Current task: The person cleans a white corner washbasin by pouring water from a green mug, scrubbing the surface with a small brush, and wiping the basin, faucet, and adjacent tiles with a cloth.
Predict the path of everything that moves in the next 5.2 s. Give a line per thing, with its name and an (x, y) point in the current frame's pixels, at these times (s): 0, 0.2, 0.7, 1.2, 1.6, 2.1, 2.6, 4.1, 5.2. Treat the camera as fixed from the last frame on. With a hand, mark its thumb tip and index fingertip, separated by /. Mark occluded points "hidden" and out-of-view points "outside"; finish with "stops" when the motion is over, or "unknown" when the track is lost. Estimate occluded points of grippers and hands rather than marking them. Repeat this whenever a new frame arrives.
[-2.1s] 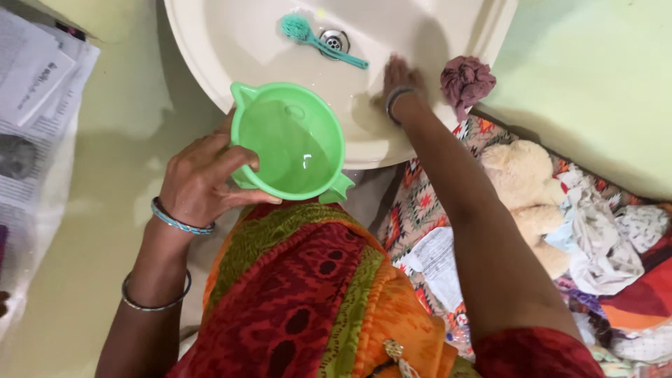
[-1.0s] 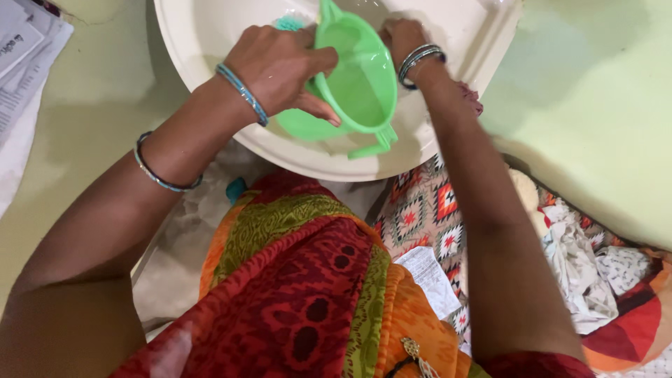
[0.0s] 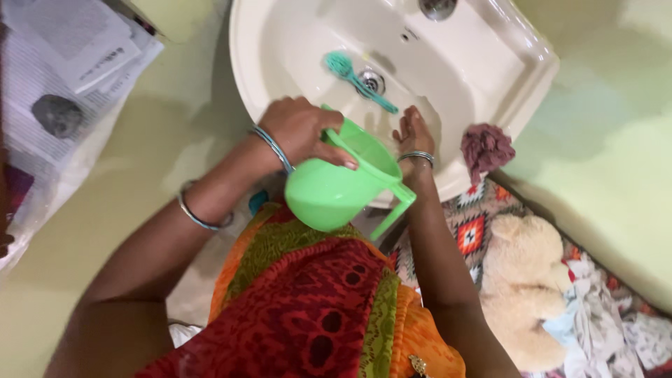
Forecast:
green plastic mug: (344, 176) (348, 154) (298, 143) (407, 174) (361, 121) (350, 156) (399, 158) (279, 10) (384, 72)
left hand: (348, 168)/(333, 132) (342, 172)/(318, 133) (293, 184)/(268, 142) (408, 137)/(370, 126) (360, 151)/(337, 111) (337, 170)/(317, 140) (395, 156)/(364, 133) (286, 67)/(248, 41) (351, 105)/(334, 67)
right hand: (414, 112)/(411, 105) (380, 70)/(379, 53) (389, 148)/(394, 146) (433, 113)/(434, 106) (368, 54)/(369, 36) (396, 120)/(389, 110) (405, 90)/(402, 77) (464, 75)/(469, 55) (409, 108)/(417, 76)

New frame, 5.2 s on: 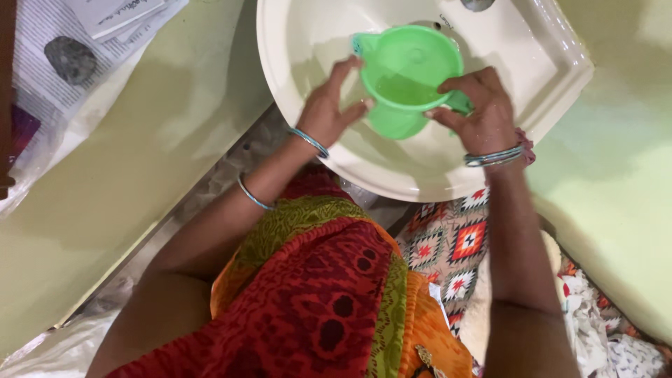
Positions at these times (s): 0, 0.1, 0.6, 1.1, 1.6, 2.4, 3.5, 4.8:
green plastic mug: (410, 78) (423, 88) (456, 133) (438, 117) (391, 96) (396, 93) (413, 100) (372, 70)
left hand: (371, 107)/(359, 66) (350, 95)/(341, 54) (383, 162)/(368, 153) (351, 130)/(336, 110) unknown
right hand: (429, 117)/(443, 86) (439, 123)/(451, 92) (453, 165)/(444, 149) (459, 155)/(464, 127) (411, 137)/(418, 110) (417, 127)/(429, 101) (429, 136)/(448, 115) (387, 108)/(385, 88)

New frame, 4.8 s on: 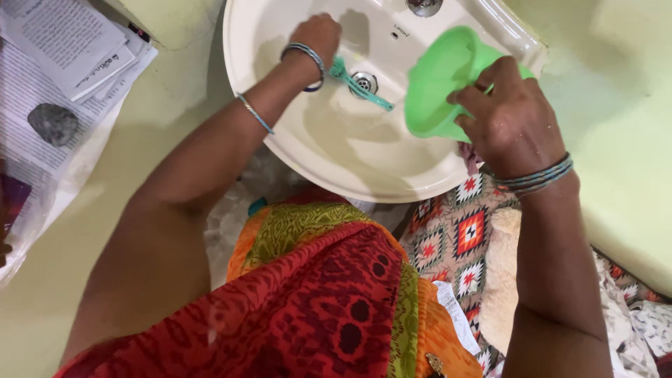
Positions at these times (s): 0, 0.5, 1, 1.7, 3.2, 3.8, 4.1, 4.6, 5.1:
green plastic mug: (457, 84) (500, 52) (488, 45) (410, 109) (372, 86) stops
teal scrub brush: (352, 84) (352, 84) (345, 95) (321, 57) (326, 45) (305, 47) (285, 52) (281, 72) (297, 84)
left hand: (326, 45)/(332, 42) (306, 91)/(307, 88) (340, 101)/(342, 94) (328, 93)/(318, 77) (348, 51)/(347, 61) (322, 51)/(320, 59) (307, 57)/(304, 65) (300, 75)/(299, 80) (384, 90)/(390, 93)
right hand: (460, 115)/(457, 97) (441, 108)/(442, 107) (465, 105)/(454, 102) (440, 142)/(432, 127) (381, 91)/(387, 85) (406, 86)/(409, 85) (425, 77)/(429, 76) (424, 81)/(434, 81) (390, 96)/(400, 92)

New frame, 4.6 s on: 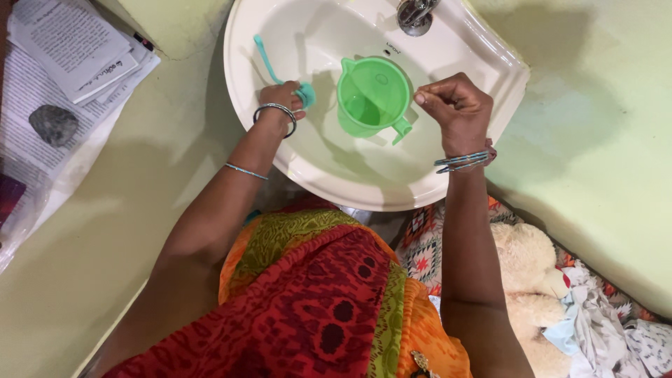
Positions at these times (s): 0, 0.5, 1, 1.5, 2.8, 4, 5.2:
teal scrub brush: (279, 80) (294, 91) stops
left hand: (297, 83)/(297, 89) (380, 102)/(385, 105) (366, 118)/(363, 116) (365, 116)/(364, 110) (345, 114)/(354, 114) (380, 244)/(366, 250) (332, 244)/(324, 238)
right hand: (419, 95)/(428, 96) (385, 109)/(395, 105) (377, 121)/(376, 112) (371, 114)/(376, 110) (386, 123)/(386, 122) (376, 269)/(387, 264) (391, 269)/(396, 272)

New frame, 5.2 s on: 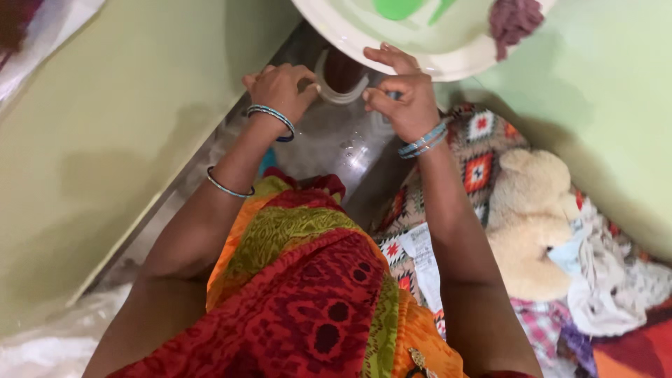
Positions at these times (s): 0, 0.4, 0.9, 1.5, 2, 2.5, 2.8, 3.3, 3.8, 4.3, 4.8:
green plastic mug: (399, 6) (399, 6) (399, 6) (399, 6) outside outside outside outside outside stops
mauve cloth: (514, 21) (514, 21) (514, 21) (514, 21) (487, 0) outside outside outside outside outside outside
left hand: (315, 89)/(309, 85) (261, 79)/(253, 74) (261, 63)/outside (295, 3)/outside outside outside outside unknown
right hand: (369, 98)/(374, 105) (341, 61)/(332, 52) (292, 45)/(288, 7) outside outside outside outside outside outside outside outside

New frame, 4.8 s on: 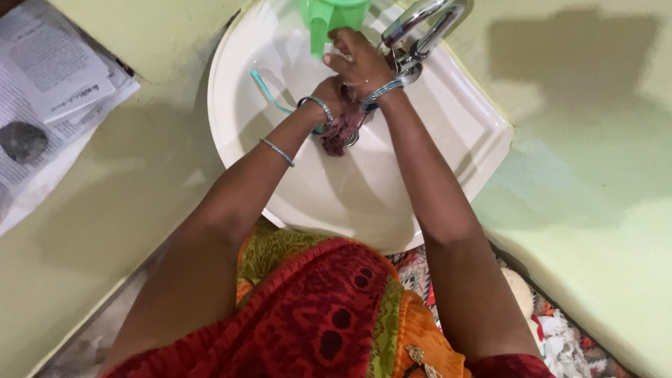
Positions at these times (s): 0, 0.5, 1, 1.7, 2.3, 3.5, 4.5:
mauve cloth: (342, 126) (339, 122) (336, 107) (364, 103) (362, 106) (362, 98) (400, 93)
left hand: (362, 100)/(355, 91) (356, 90)/(354, 77) (317, 75)/(322, 82) (346, 98)/(344, 61) (382, 71)/(384, 66) (387, 70)/(379, 68) (362, 103)/(358, 89)
right hand: (327, 53)/(333, 38) (369, 69)/(363, 65) (351, 102)/(352, 100) (367, 76)/(356, 62) (420, 40)/(414, 34) (410, 76)/(411, 41) (432, 104)/(434, 90)

